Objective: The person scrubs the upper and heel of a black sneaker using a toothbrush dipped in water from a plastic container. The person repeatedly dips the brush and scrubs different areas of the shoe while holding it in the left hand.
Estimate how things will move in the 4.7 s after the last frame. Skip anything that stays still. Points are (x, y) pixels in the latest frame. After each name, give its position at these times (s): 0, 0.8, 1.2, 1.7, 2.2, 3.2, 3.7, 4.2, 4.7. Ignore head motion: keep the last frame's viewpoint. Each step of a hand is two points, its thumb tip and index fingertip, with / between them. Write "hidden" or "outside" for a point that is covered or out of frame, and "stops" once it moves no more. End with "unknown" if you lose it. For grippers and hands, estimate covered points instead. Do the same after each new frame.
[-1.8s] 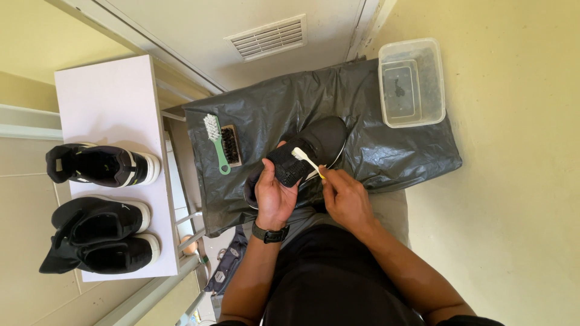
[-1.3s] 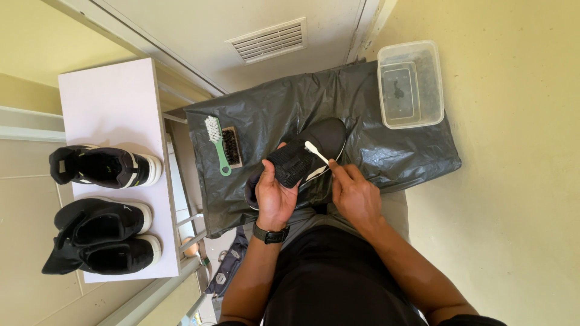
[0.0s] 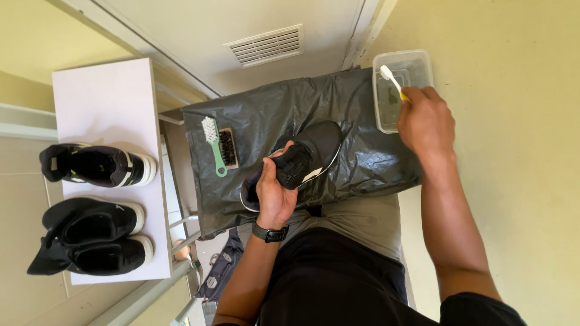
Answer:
white and yellow toothbrush: (401, 91) (330, 156) (332, 160) (323, 160) (309, 175) (317, 169) (301, 182) (322, 164) (300, 184)
left hand: (266, 160)/(282, 152) (267, 162)/(282, 152) (300, 166)/(296, 160) (281, 163)/(282, 153) (270, 162)/(283, 148) (267, 162)/(290, 152) (249, 163)/(294, 151) stops
right hand: (408, 104)/(405, 94) (338, 165)/(329, 155) (339, 169)/(331, 158) (330, 167)/(321, 159) (316, 185)/(308, 176) (323, 179)/(316, 168) (309, 190)/(302, 180) (329, 177)/(324, 165) (308, 193)/(300, 184)

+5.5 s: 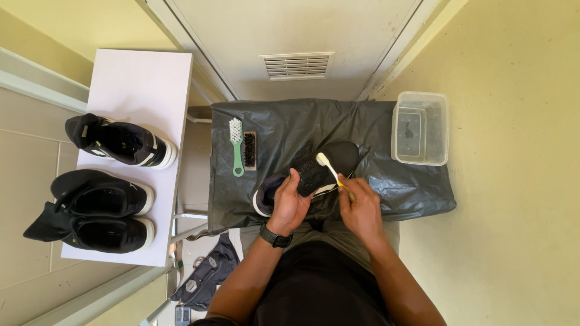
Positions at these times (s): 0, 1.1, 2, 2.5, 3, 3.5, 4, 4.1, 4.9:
white and yellow toothbrush: (337, 178) (318, 184) (412, 126) (414, 126) (319, 183) (336, 174) (310, 186) (314, 184) (339, 173)
left hand: (293, 170)/(310, 161) (309, 183)/(309, 158) (304, 175)/(310, 162) (300, 176)/(305, 157) (302, 180)/(304, 155) (301, 179)/(308, 159) (304, 180)/(307, 156) stops
right hand: (342, 188)/(337, 178) (324, 193)/(318, 184) (417, 135)/(413, 129) (417, 135)/(415, 127) (323, 193)/(319, 182) (338, 184)/(336, 175) (317, 195)/(311, 185) (319, 194)/(314, 184) (344, 182)/(339, 173)

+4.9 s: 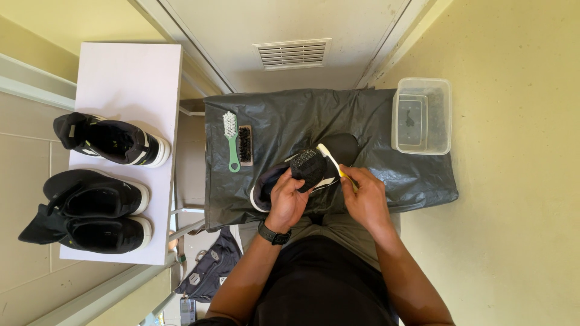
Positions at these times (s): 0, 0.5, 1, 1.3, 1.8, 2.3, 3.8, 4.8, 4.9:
white and yellow toothbrush: (339, 168) (332, 168) (337, 173) (315, 187) (327, 179) (327, 184) (317, 184) (339, 172) (328, 180)
right hand: (345, 178)/(339, 169) (338, 178)/(331, 169) (340, 184)/(336, 175) (320, 196)/(314, 187) (332, 190)/(329, 182) (332, 194)/(328, 186) (325, 194)/(320, 181) (343, 184)/(339, 173) (333, 191)/(329, 180)

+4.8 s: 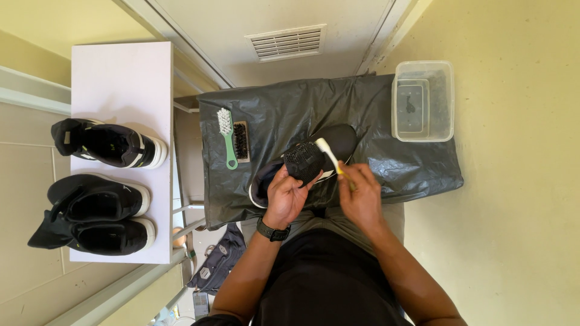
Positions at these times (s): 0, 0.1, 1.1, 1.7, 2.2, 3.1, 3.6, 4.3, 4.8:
white and yellow toothbrush: (336, 164) (325, 173) (335, 162) (303, 180) (335, 163) (316, 176) (332, 163) (316, 172) (336, 159)
left hand: (300, 183)/(304, 153) (301, 183)/(304, 155) (301, 183)/(303, 152) (299, 183)/(302, 160) (302, 184)/(305, 153) (289, 165)/(302, 153) stops
right hand: (341, 176)/(337, 166) (330, 184)/(326, 173) (340, 172)/(337, 160) (312, 189)/(304, 177) (339, 174)/(336, 161) (322, 186)/(318, 175) (337, 173)/(333, 163) (322, 182)/(317, 171) (341, 169)/(337, 159)

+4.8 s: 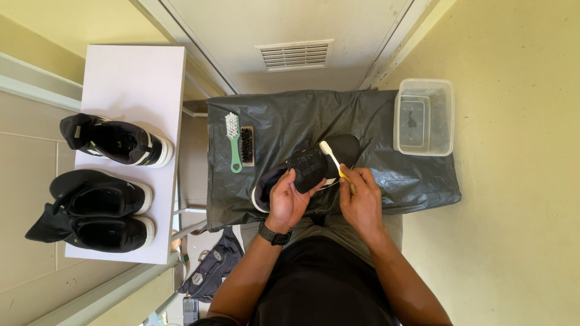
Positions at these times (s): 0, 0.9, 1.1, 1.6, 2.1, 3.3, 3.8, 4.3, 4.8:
black sneaker with white stripes: (306, 171) (305, 172) (305, 171) (308, 171) (312, 175) (317, 147) (317, 142) (322, 151) (320, 153)
white and yellow toothbrush: (339, 168) (332, 170) (342, 164) (319, 181) (378, 170) (380, 186) (403, 172) (385, 155) (353, 160)
left hand: (291, 170)/(305, 156) (302, 182)/(303, 152) (302, 181)/(304, 152) (305, 185)/(306, 154) (331, 164)/(338, 139) (300, 98)/(292, 107) (264, 148)/(265, 152) (279, 178)/(281, 177) (276, 165)/(270, 155)
right hand: (344, 178)/(340, 167) (339, 181)/(334, 169) (348, 173)/(343, 162) (327, 191)/(320, 180) (382, 187)/(382, 172) (352, 194)/(365, 196) (368, 173)/(385, 180) (355, 155)/(370, 163) (343, 159)/(344, 165)

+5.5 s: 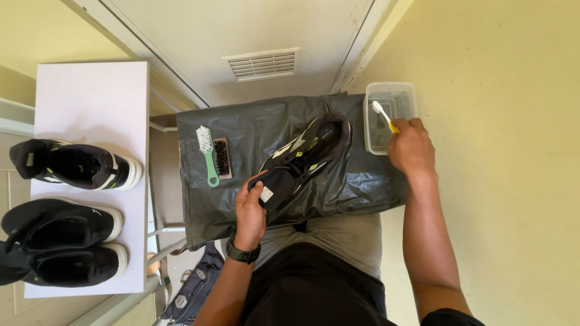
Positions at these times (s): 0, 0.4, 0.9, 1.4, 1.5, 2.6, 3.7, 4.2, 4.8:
white and yellow toothbrush: (390, 122) (382, 119) (388, 119) (288, 210) (289, 206) (296, 191) (389, 132) (381, 119) (295, 191)
left hand: (260, 182)/(267, 173) (247, 180)/(263, 174) (246, 183)/(265, 173) (248, 181)/(266, 168) (248, 183)/(266, 169) (246, 185)/(265, 171) (251, 186)/(260, 170) (251, 185)/(263, 170) (241, 186)/(259, 168)
right hand: (399, 136)/(395, 126) (391, 131)/(386, 121) (398, 136)/(392, 119) (298, 218)/(289, 209) (302, 215)/(292, 205) (306, 201)/(298, 190) (393, 150)/(395, 138) (389, 129)/(384, 124) (302, 204)/(299, 199)

